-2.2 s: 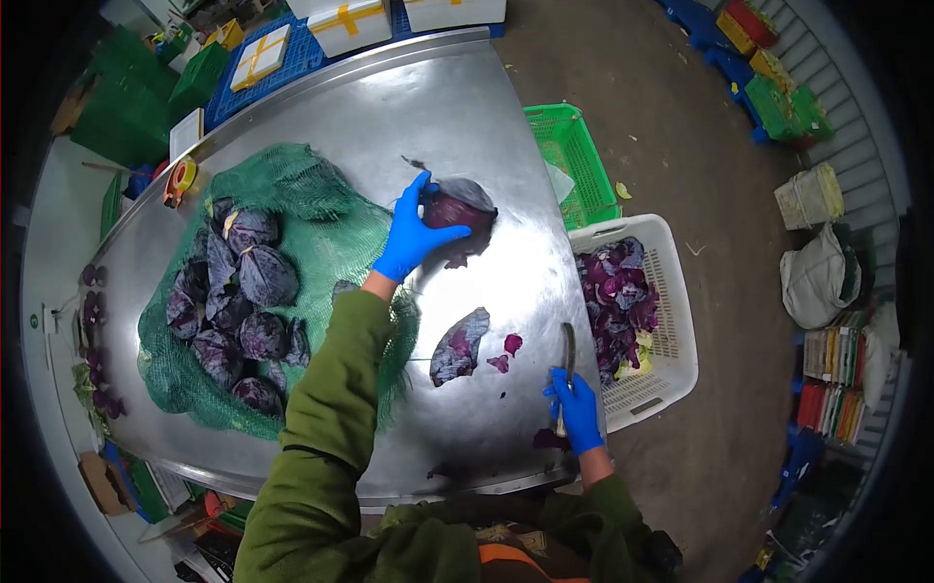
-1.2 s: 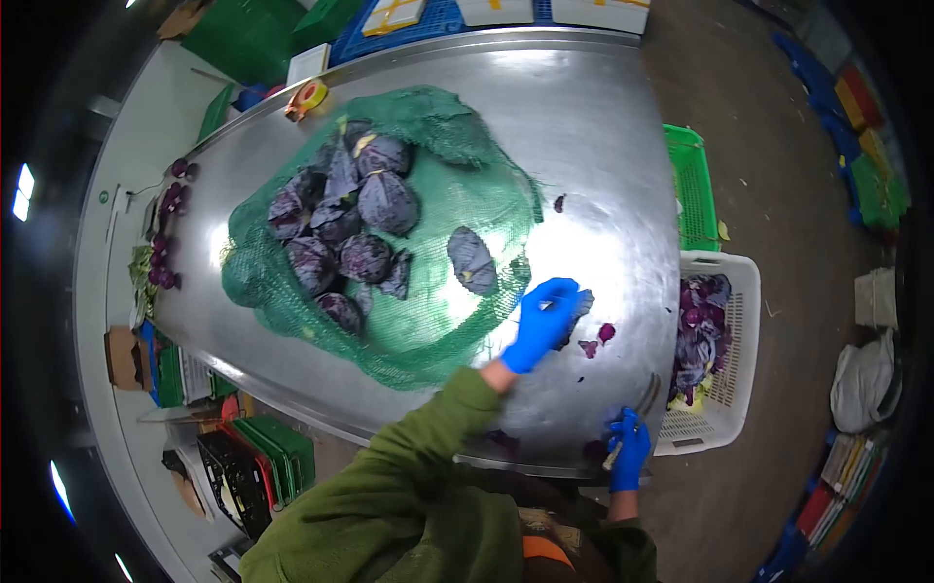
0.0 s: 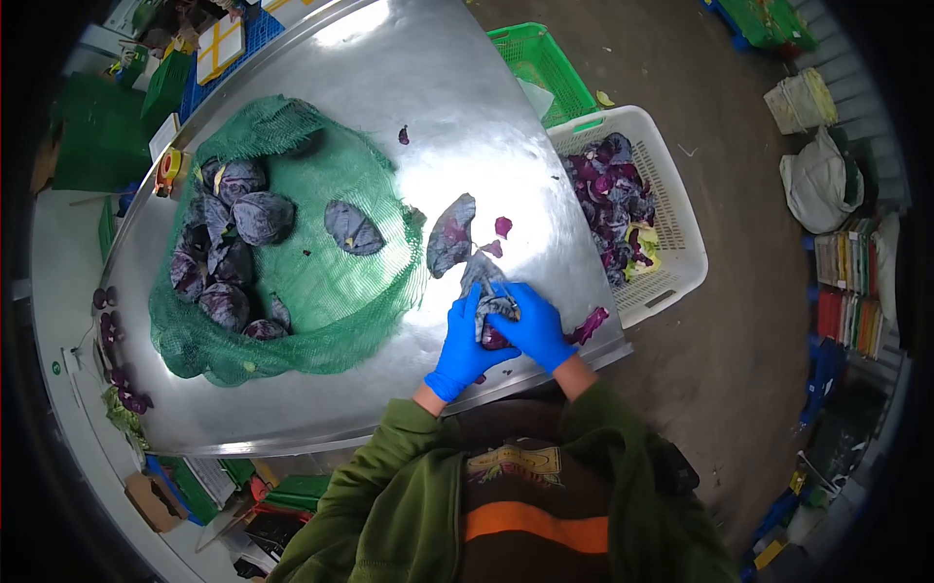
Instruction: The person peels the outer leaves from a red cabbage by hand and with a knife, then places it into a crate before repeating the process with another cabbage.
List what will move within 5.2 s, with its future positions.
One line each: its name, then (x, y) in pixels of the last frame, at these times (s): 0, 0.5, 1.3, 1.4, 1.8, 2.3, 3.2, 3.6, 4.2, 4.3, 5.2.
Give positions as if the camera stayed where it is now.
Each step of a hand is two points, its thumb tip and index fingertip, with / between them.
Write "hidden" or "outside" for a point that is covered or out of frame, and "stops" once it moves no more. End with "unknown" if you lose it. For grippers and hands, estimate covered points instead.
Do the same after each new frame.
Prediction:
red cabbage: (493, 321) (481, 322) (475, 341) (461, 359) (490, 331) (489, 336) (487, 334) (490, 334) (476, 359) (475, 361) (484, 333)
curved knife: hidden hidden (504, 320) (509, 322) (515, 312) (511, 322) (509, 316) (514, 310) (509, 300) (502, 294) (505, 310)
left hand: (514, 351)/(469, 285) (503, 345)/(460, 296) (491, 370)/(458, 318) (477, 386)/(445, 336) (493, 325)/(465, 315) (500, 334)/(469, 318) (500, 332)/(468, 316) (502, 333)/(470, 320) (479, 382)/(465, 339) (481, 381)/(466, 339) (495, 332)/(471, 308)
right hand: (494, 311)/(506, 293) (534, 328)/(531, 317) (513, 333)/(520, 330) (507, 334)/(513, 327) (521, 320)/(519, 306) (517, 336)/(522, 313) (513, 329)/(518, 309) (514, 318)/(521, 306) (501, 305)/(511, 298) (502, 293)/(513, 284) (506, 327)/(513, 301)

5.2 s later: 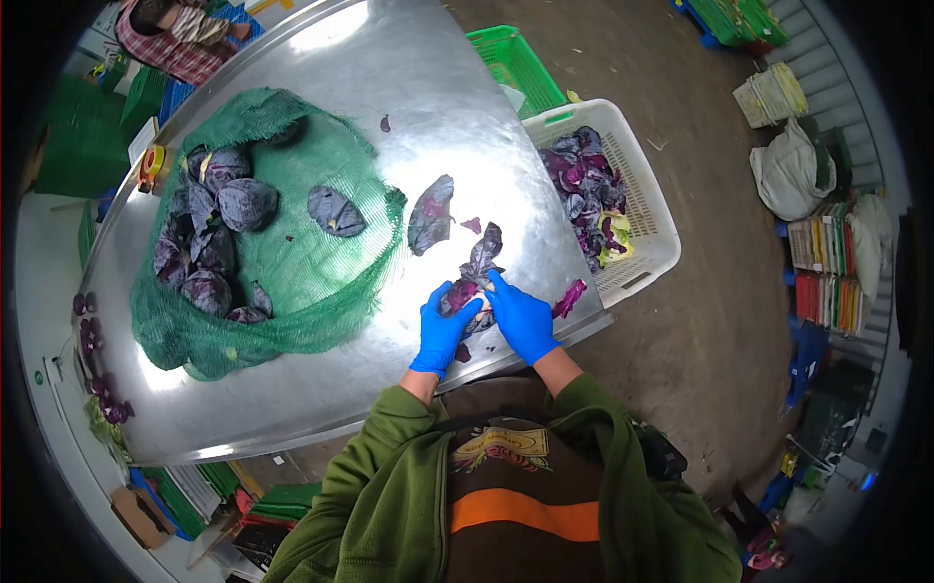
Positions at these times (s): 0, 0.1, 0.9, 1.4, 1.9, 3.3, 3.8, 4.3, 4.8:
curved knife: (486, 283) (486, 283) (500, 265) (477, 295) (530, 244) (491, 272) (483, 300) (489, 291) (519, 265)
gray-purple outer cabbage leaf: (485, 251) (485, 251) (490, 248) (517, 209) stops
left hand: (477, 304)/(452, 285) (478, 303)/(452, 284) (474, 306)/(450, 282) (474, 332)/(459, 289) (465, 331)/(448, 289) (481, 333)/(460, 294) (481, 315)/(455, 296) (483, 309)/(456, 290) (469, 290)/(462, 290)
right hand: (488, 299)/(493, 274) (488, 296)/(493, 272) (497, 282)/(498, 284) (476, 303)/(485, 280) (510, 257)/(520, 252) (489, 275)/(499, 272) (496, 316)/(501, 291) (496, 296)/(504, 281) (503, 273)/(518, 267)

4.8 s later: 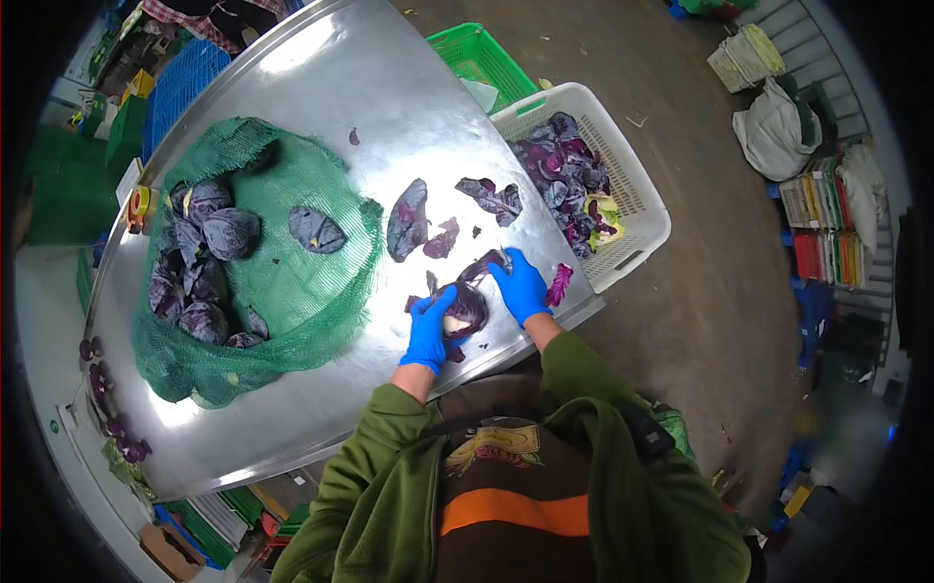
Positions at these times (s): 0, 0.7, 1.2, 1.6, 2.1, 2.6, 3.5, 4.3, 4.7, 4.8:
curved knife: (501, 259) (469, 283) (482, 272) (493, 263) (496, 281) (488, 302) (523, 272) (494, 285) (470, 291) (462, 295)
left hand: (452, 290)/(447, 291) (447, 271)/(470, 275) (450, 275)/(464, 289) (460, 277)/(449, 296) (481, 328)/(438, 280) (485, 317)/(441, 270) (489, 323)/(453, 273) (481, 331)/(453, 277) (470, 331)/(446, 271) (471, 331)/(447, 270)
right hand: (485, 269)/(500, 261) (486, 303)/(491, 271) (501, 263)/(508, 240) (490, 284)/(494, 276) (489, 282)/(501, 274) (509, 319)/(515, 317) (522, 293)/(524, 297) (480, 296)/(485, 291) (476, 307)/(485, 298) (475, 306)/(484, 299)

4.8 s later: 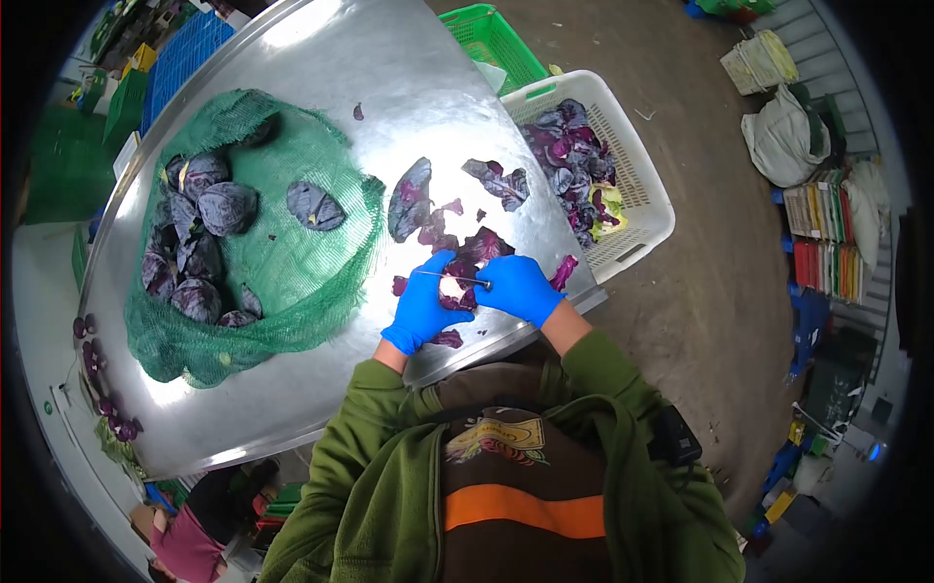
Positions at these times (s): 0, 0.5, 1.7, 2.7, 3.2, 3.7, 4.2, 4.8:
red cabbage: (454, 286) (456, 281) (435, 293) (438, 276) (442, 280) (446, 284) (445, 282) (435, 282)
curved knife: (464, 280) (483, 265) (468, 266) (476, 246) (482, 243) (478, 242) (480, 252) (494, 253)
left hand: (471, 317)/(450, 253) (469, 317)/(446, 253) (440, 281)/(428, 281) (452, 282)/(418, 254) (458, 290)/(422, 256) (467, 308)/(421, 257) (467, 306)/(421, 264) (448, 286)/(429, 275)
right hand: (476, 292)/(486, 286) (478, 273)/(487, 275) (459, 302)/(471, 292) (460, 280)/(468, 271) (466, 272)/(470, 265) (459, 264)/(472, 258) (467, 276)/(478, 268) (484, 265)/(492, 266)

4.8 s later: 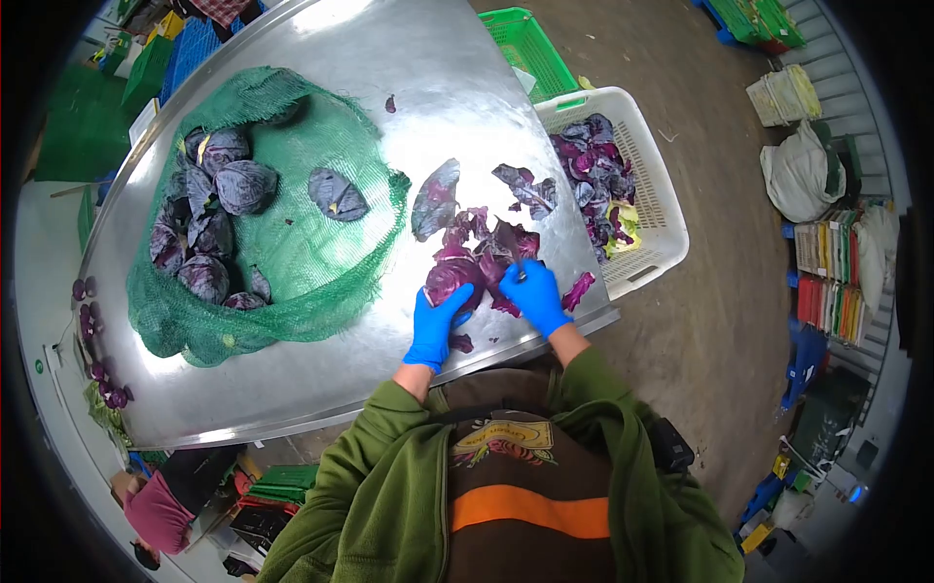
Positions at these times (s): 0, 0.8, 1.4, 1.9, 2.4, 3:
red cabbage: (454, 286) (457, 294) (475, 297) (484, 301) (459, 293) (470, 303)
curved knife: (515, 262) (493, 259) (496, 269) (515, 263) (525, 250) (481, 283)
left hand: (468, 291)/(448, 278) (476, 321)/(433, 272) (487, 326)/(472, 272) (491, 327)/(476, 276) (479, 314)/(437, 276) (474, 328)/(459, 273)
right hand: (505, 273)/(512, 275) (482, 290)/(488, 281) (477, 309)/(495, 280) (507, 294)/(507, 281) (507, 274)/(512, 281) (479, 307)/(485, 285)

